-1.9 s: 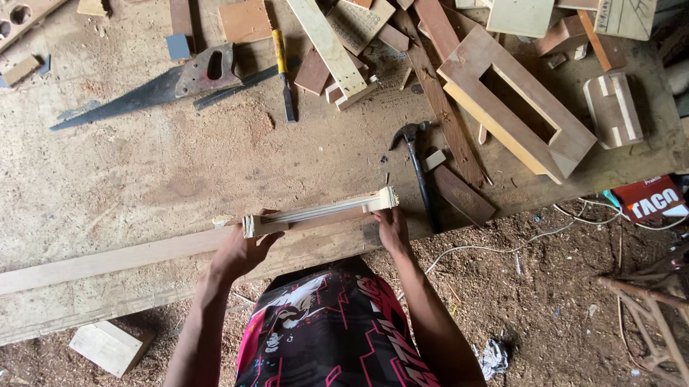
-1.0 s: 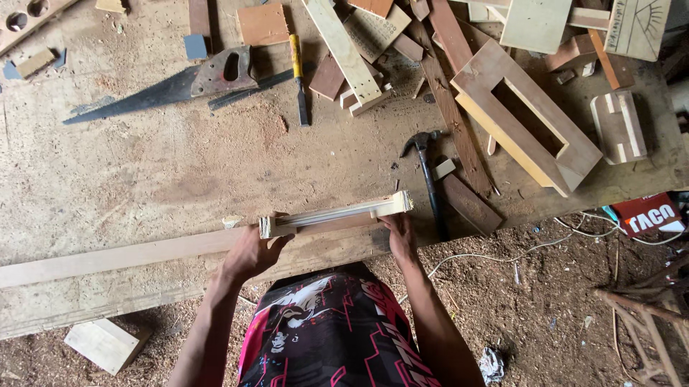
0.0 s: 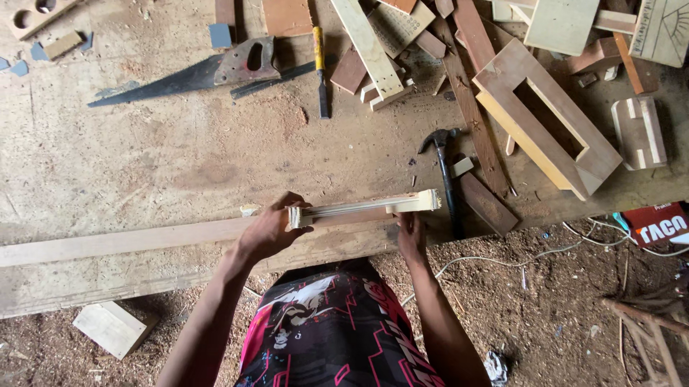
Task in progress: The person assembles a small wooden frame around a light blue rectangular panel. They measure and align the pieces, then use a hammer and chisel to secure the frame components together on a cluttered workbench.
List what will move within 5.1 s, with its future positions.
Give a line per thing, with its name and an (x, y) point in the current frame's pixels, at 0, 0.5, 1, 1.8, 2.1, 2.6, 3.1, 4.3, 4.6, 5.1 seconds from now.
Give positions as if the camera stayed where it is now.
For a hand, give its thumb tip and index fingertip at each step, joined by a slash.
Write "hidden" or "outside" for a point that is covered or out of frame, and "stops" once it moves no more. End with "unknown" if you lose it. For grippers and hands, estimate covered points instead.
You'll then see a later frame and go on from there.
light blue panel with wooden side rails: (364, 209) (372, 206) (381, 203) (388, 209) (389, 209) (386, 211) (386, 212) (383, 140) (413, 133) (382, 122)
left hand: (311, 230)/(308, 211) (308, 230)/(299, 222) (316, 226)/(310, 208) (316, 231)/(309, 217) (316, 230)/(312, 213) (311, 233)/(311, 222) (309, 232)/(310, 222) (356, 159)/(364, 168) (386, 158)/(393, 163) (345, 133)/(356, 148)
right hand: (405, 213)/(407, 206) (391, 233)/(390, 232) (304, 243)/(296, 230) (313, 229)/(312, 234) (315, 229)/(313, 221) (315, 235)/(315, 230) (319, 235)/(319, 224) (392, 223)/(390, 238) (431, 207)/(426, 219) (430, 195)/(429, 203)

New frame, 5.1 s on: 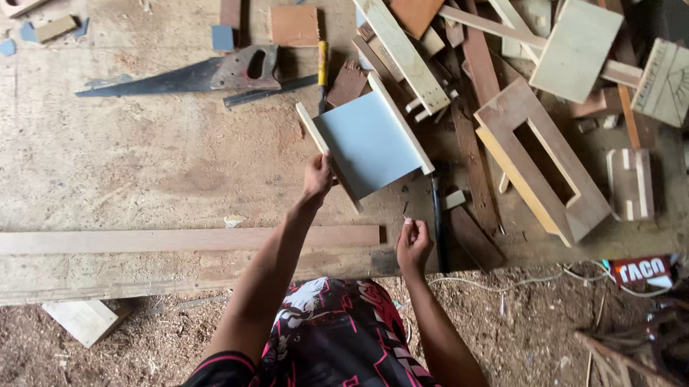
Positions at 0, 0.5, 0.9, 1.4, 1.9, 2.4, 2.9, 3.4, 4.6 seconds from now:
light blue panel with wooden side rails: (366, 142) (234, 110) (136, 124) (107, 129) stops
yellow-handled chisel: (323, 80) (323, 80) (323, 80) (323, 80) (323, 80) (315, 96) (240, 159) (220, 230) (246, 236)
black claw hammer: (437, 210) (437, 210) (437, 210) (437, 210) (437, 210) (431, 195) (408, 181) (336, 206) (333, 199)
small board with blue and brown faces: (348, 85) (322, 75) (287, 68) stops
small dark nail: (406, 215) (313, 193) (256, 182) (266, 181) (341, 167) (322, 148) stops
left hand: (328, 148)/(338, 163) (196, 152)/(211, 156) (135, 163)/(153, 162) (263, 186)/(261, 171) (323, 149)/(314, 149) (318, 103)/(313, 107) (244, 163)/(249, 160) (218, 229)/(249, 218) (243, 199)/(257, 218)
right hand: (406, 221)/(403, 229) (327, 199)/(331, 198) (276, 187)/(276, 184) (282, 181)/(283, 185) (355, 175)/(351, 188) (425, 200)/(447, 189) (404, 183)/(408, 180) (337, 204)/(336, 201) (335, 198)/(337, 200)

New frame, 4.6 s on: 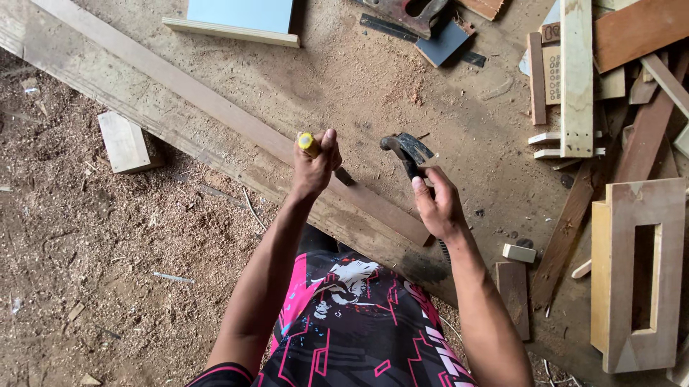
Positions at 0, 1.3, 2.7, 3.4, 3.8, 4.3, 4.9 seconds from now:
yellow-handled chisel: (326, 161) (341, 167) (296, 167) (305, 162) (307, 168) (313, 165) (305, 169)
black claw hammer: (418, 177) (410, 181) (416, 185) (393, 188) (353, 190) (325, 196) (341, 193)
left hand: (331, 131)/(331, 156) (361, 160)/(363, 165) (297, 139)/(303, 159) (318, 129)/(321, 151) (327, 137)/(329, 160) (343, 154)/(346, 162) (329, 136)/(329, 160)
right hand: (415, 179)/(412, 182) (402, 188)/(402, 167) (426, 187)/(427, 197) (413, 188)/(408, 179) (395, 184)/(392, 164) (377, 186)/(376, 162) (388, 182)/(386, 163)

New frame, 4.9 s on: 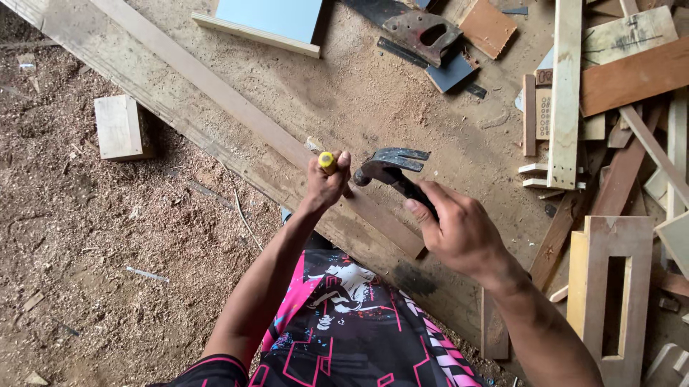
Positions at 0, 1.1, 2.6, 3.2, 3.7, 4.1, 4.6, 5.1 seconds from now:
yellow-handled chisel: (336, 175) (329, 166) (339, 172) (343, 176) (344, 180) (348, 183) (356, 188) (304, 175)
black claw hammer: (411, 191) (407, 194) (398, 187) (396, 195) (410, 198) (431, 200) (426, 202) (443, 200)
left hand: (348, 150)/(344, 174) (335, 139)/(336, 160) (353, 164)/(356, 172) (360, 170)/(362, 178) (362, 174)/(365, 181) (362, 178)/(360, 183) (369, 176)/(367, 181) (297, 149)/(293, 166)
right hand: (411, 197)/(407, 180) (405, 201)/(402, 189) (399, 200)/(396, 186) (398, 205)/(396, 189) (408, 210)/(402, 185) (427, 214)/(422, 177) (416, 210)/(412, 184) (441, 210)/(436, 207)

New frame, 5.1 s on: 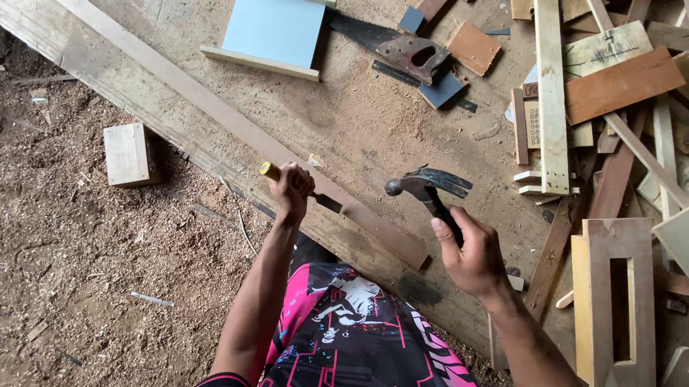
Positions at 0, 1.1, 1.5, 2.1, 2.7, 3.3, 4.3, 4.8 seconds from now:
yellow-handled chisel: (304, 189) (317, 187) (332, 189) (336, 189) (341, 190) (348, 197) (329, 187) (295, 176)
black claw hammer: (438, 210) (417, 214) (400, 200) (408, 205) (398, 210) (406, 207) (438, 224) (430, 236)
left hand: (296, 165)/(293, 182) (313, 163)/(310, 178) (346, 178)/(346, 189) (347, 175)/(345, 188) (357, 189)/(347, 200) (363, 194)/(361, 202) (334, 166)/(336, 178) (285, 161)/(290, 165)
right hand: (436, 219)/(432, 217) (414, 221)/(416, 224) (400, 210)/(397, 199) (407, 215)/(404, 198) (399, 223)/(394, 206) (407, 216)/(404, 201) (431, 229)/(427, 237) (423, 240)/(422, 251)

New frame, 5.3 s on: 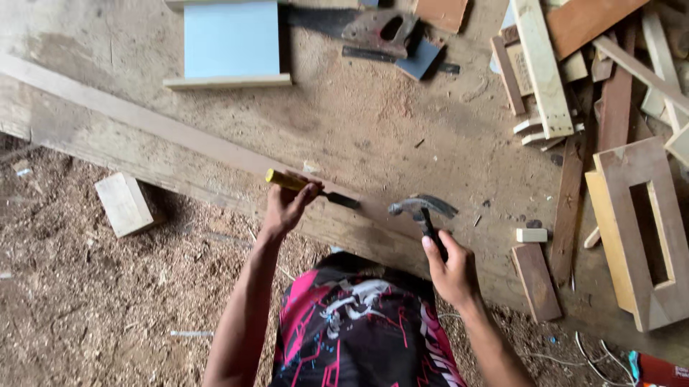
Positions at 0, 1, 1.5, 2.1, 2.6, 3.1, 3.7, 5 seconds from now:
yellow-handled chisel: (313, 190) (316, 187) (329, 199) (343, 197) (352, 203) (355, 199) (357, 201) (330, 183)
black claw hammer: (431, 231) (427, 228) (426, 222) (408, 221) (403, 219) (439, 219) (406, 219) (454, 215)
left hand: (311, 182)/(314, 178) (316, 181)/(314, 176) (338, 203)/(338, 197) (355, 210)/(347, 196) (360, 212)/(360, 193) (363, 212)/(362, 191) (364, 212)/(364, 192) (337, 186)/(336, 181)
right hand: (425, 234)/(428, 237) (422, 236)/(424, 243) (422, 231)/(423, 239) (400, 234)/(400, 219) (399, 230)/(397, 215) (429, 234)/(419, 214) (400, 231)/(393, 211) (450, 227)/(451, 231)

